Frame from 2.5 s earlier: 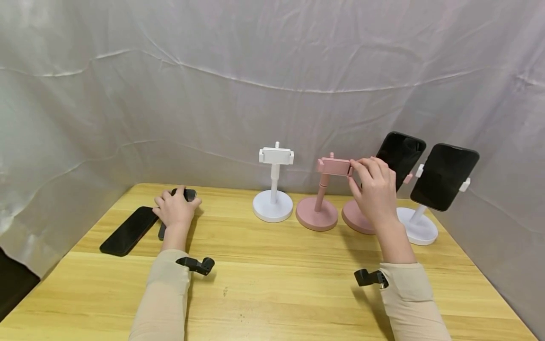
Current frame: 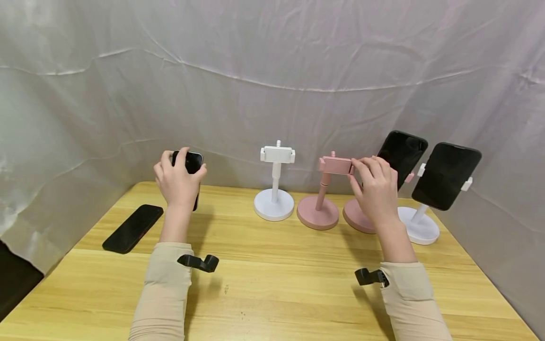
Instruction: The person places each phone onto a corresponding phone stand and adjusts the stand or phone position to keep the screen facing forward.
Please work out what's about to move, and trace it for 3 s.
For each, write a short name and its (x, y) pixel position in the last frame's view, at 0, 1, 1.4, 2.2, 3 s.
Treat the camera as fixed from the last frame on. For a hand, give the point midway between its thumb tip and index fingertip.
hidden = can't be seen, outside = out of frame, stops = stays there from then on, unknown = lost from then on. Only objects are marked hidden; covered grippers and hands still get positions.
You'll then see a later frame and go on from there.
black smartphone with light blue edge: (185, 181) (201, 174) (209, 173) (227, 175) (248, 179)
left hand: (199, 157) (215, 148) (223, 149) (244, 154) (265, 163)

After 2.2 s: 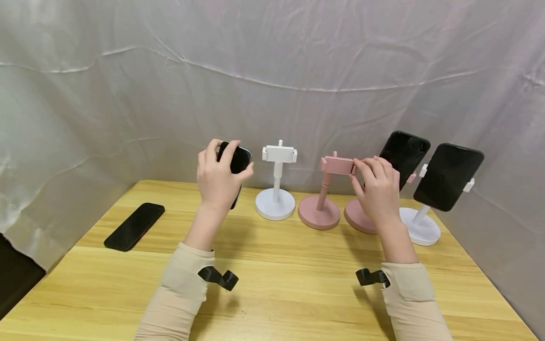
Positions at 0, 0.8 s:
black smartphone with light blue edge: (229, 174) (250, 178)
left hand: (246, 153) (267, 162)

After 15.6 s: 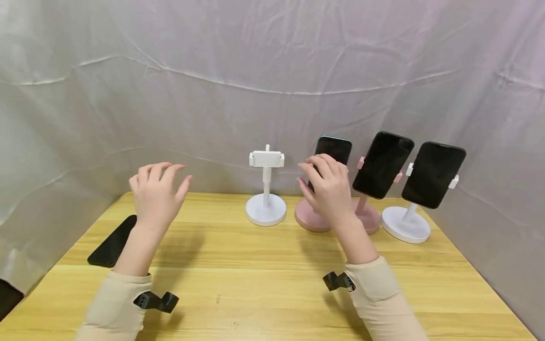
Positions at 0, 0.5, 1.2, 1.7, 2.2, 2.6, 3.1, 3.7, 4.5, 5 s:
left hand: (187, 172) (166, 175) (149, 184) (141, 195) (139, 204) (144, 209) (146, 212) stops
right hand: (301, 172) (287, 171) (284, 164) (284, 161) (285, 160) (284, 160) (280, 159) (279, 159) unknown

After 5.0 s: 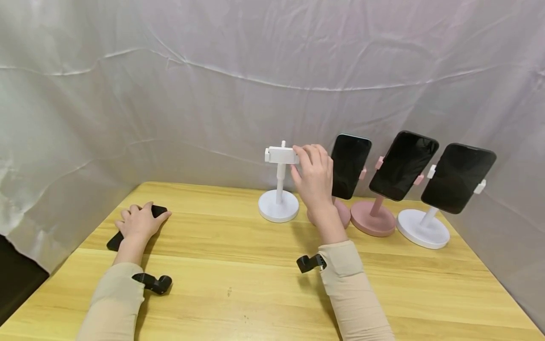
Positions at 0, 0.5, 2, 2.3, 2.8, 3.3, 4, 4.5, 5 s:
black smartphone with dark edge: (137, 228) (137, 228) (138, 212) (138, 208) (141, 202) (144, 198) (151, 190) (157, 186) (165, 185)
left hand: (164, 206) (164, 207) (162, 191) (161, 188) (163, 183) (167, 179) (174, 171) (180, 167) (188, 167)

